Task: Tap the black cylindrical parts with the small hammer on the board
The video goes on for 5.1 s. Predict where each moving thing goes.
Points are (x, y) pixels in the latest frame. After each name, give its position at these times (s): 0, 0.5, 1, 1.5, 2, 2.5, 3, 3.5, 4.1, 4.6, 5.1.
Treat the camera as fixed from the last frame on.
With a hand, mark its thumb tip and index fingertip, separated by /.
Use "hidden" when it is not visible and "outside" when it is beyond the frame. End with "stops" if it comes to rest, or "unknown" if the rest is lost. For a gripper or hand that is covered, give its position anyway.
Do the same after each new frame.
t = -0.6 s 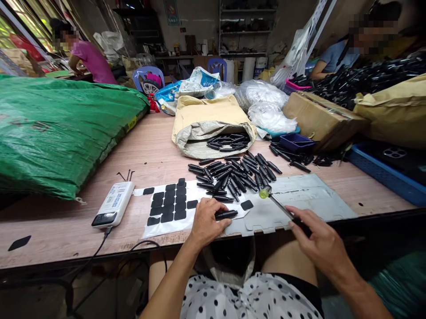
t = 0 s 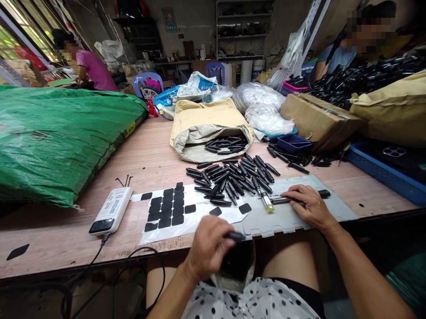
small hammer with yellow-green tip: (296, 198) (297, 198) (297, 198) (297, 198) (268, 230) (255, 232) (295, 219) (289, 203) (289, 203) (289, 203) (294, 212)
black cylindrical part: (220, 202) (220, 202) (220, 202) (228, 214) (225, 212) (224, 212) (225, 213) (247, 272) hidden hidden hidden
left hand: (234, 244)/(239, 237) (242, 289)/(249, 281) (212, 191)/(209, 190) (227, 218)/(226, 212) (227, 217)/(225, 210) (227, 217)/(224, 211) (225, 217)/(223, 213) (240, 274)/(242, 270) (219, 204)/(221, 198) (221, 207)/(219, 202) (222, 209)/(219, 203)
right hand: (292, 199)/(282, 194) (291, 199)/(283, 194) (291, 199)/(283, 194) (287, 200)/(286, 197) (264, 229)/(257, 215) (250, 231)/(240, 212) (282, 215)/(274, 207) (279, 206)/(270, 202) (279, 206)/(270, 201) (278, 206)/(271, 201) (278, 211)/(275, 209)

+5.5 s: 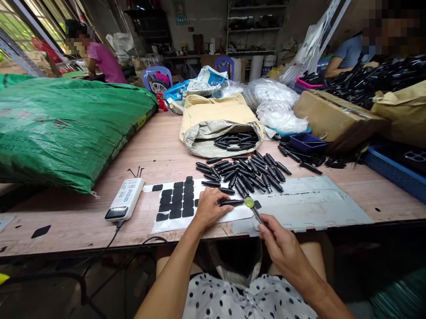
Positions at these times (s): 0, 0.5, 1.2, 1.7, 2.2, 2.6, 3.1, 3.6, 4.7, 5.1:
small hammer with yellow-green tip: (269, 232) (254, 229) (332, 219) (318, 215) (306, 209) (307, 210) (307, 209) (308, 209) (295, 202) (295, 202)
black cylindrical part: (231, 203) (228, 202) (230, 198) (231, 198) (231, 204) (230, 204) (250, 237) hidden hidden hidden
left hand: (233, 207)/(230, 201) (232, 207)/(231, 202) (228, 197)/(227, 206) (227, 196)/(227, 208) (231, 207)/(228, 205) (231, 208)/(228, 206) (247, 242)/(245, 239) (248, 283)/(251, 261) (251, 202)/(249, 183) (251, 203)/(250, 183)
right hand: (262, 225)/(255, 219) (244, 221)/(238, 201) (311, 208)/(304, 200) (298, 202)/(291, 195) (289, 197)/(283, 188) (289, 197)/(284, 189) (288, 196)/(284, 189) (288, 197)/(284, 190) (256, 156)/(266, 152) (253, 155)/(262, 153)

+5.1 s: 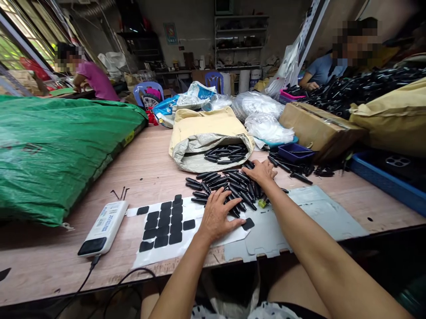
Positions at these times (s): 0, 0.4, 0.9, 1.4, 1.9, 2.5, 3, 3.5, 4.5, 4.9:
black cylindrical part: (249, 165) (250, 165) (246, 166) (235, 149) hidden hidden hidden hidden hidden hidden
black cylindrical part: hidden hidden hidden hidden hidden hidden hidden hidden (263, 161) (240, 167)
right hand: (244, 168)/(253, 164) (249, 169)/(253, 165) (248, 168)/(248, 164) (234, 156)/(233, 151) (269, 170)/(263, 163) (243, 155)/(237, 151) (238, 170)/(236, 169) (231, 169)/(228, 167) (260, 165)/(257, 160) (243, 169)/(237, 165)

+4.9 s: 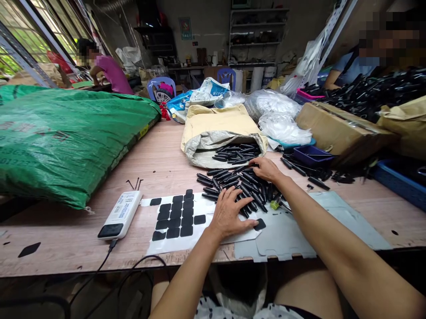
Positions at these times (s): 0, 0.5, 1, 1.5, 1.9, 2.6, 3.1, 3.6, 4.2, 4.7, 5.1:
left hand: (258, 224)/(253, 199) (241, 169)/(239, 169) (232, 167)/(230, 165) (232, 170)/(230, 168) (207, 157)/(200, 146) (192, 168)/(190, 160) (195, 173)/(195, 164) (194, 173)/(184, 168) (201, 184)/(204, 177) (221, 180)/(216, 179) (222, 187)/(225, 175)
right hand: (255, 168)/(248, 164) (254, 172)/(249, 170) (253, 168)/(248, 165) (254, 167)/(251, 165) (254, 167)/(251, 164) (262, 156)/(262, 151) (275, 169)/(270, 169) (280, 172)/(276, 170) (280, 181)/(278, 174) (275, 182)/(273, 178) (274, 182)/(271, 176)

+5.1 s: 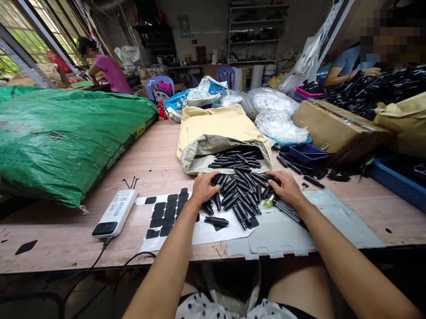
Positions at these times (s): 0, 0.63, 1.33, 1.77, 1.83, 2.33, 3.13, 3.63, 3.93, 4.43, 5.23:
small hammer with yellow-green tip: (298, 220) (298, 220) (298, 220) (298, 220) (298, 220) (298, 220) (304, 219) (305, 225) stops
black cylindrical part: (216, 222) (216, 222) (216, 222) (213, 197) (212, 180) hidden hidden hidden hidden hidden hidden
black cylindrical part: hidden hidden hidden hidden hidden (209, 207) (205, 203) (207, 201) (217, 196) (210, 189) (213, 194)
left hand: (217, 186)/(220, 174) (213, 183)/(216, 179) (224, 205)/(222, 187) (216, 198)/(218, 197) (215, 183)/(215, 182) (218, 175)/(218, 169) (207, 205)/(207, 199) (211, 202)/(211, 199) (219, 202)/(219, 191) (213, 193)/(213, 185) (215, 196)/(216, 189)
right hand: (270, 181)/(266, 175) (270, 180)/(266, 175) (269, 180)/(266, 175) (269, 181)/(268, 177) (269, 181)/(268, 178) (268, 177)/(265, 171) (292, 215)/(291, 211) (260, 224)/(263, 196) (242, 212)/(248, 187) (266, 187)/(269, 176) (256, 178)/(256, 169)

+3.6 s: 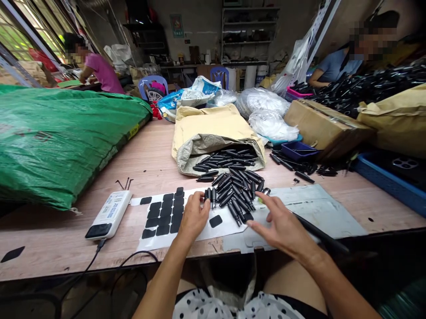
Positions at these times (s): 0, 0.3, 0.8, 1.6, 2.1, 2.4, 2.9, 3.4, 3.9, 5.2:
small hammer with yellow-green tip: (298, 218) (298, 218) (298, 218) (298, 218) (298, 218) (298, 218) (298, 218) (298, 218) (294, 214) (262, 248)
bunch of black cylindrical parts: (236, 189) (231, 187) (231, 180) (232, 181) (232, 183) (230, 183) (229, 180) (228, 174) (231, 177) (231, 177)
black cylindrical part: (203, 199) (213, 194) (206, 187) (208, 192) (208, 193) (209, 192) (209, 193) (210, 193) (212, 195) (229, 212)
left hand: (207, 200)/(206, 196) (215, 199)/(214, 188) (209, 191)/(208, 184) (210, 194)/(211, 186) (210, 195)/(211, 187) (210, 195)/(212, 187) (210, 196)/(212, 188) (210, 197)/(212, 188) (210, 199)/(214, 189) (229, 217)/(232, 214)
right hand: (254, 219)/(257, 192) (237, 208)/(242, 184) (260, 183)/(263, 173) (251, 175)/(250, 167) (241, 156)/(242, 140) (228, 202)/(234, 183) (239, 200)/(235, 191) (234, 171)/(233, 161) (274, 201)/(277, 194) (257, 239)/(244, 219)

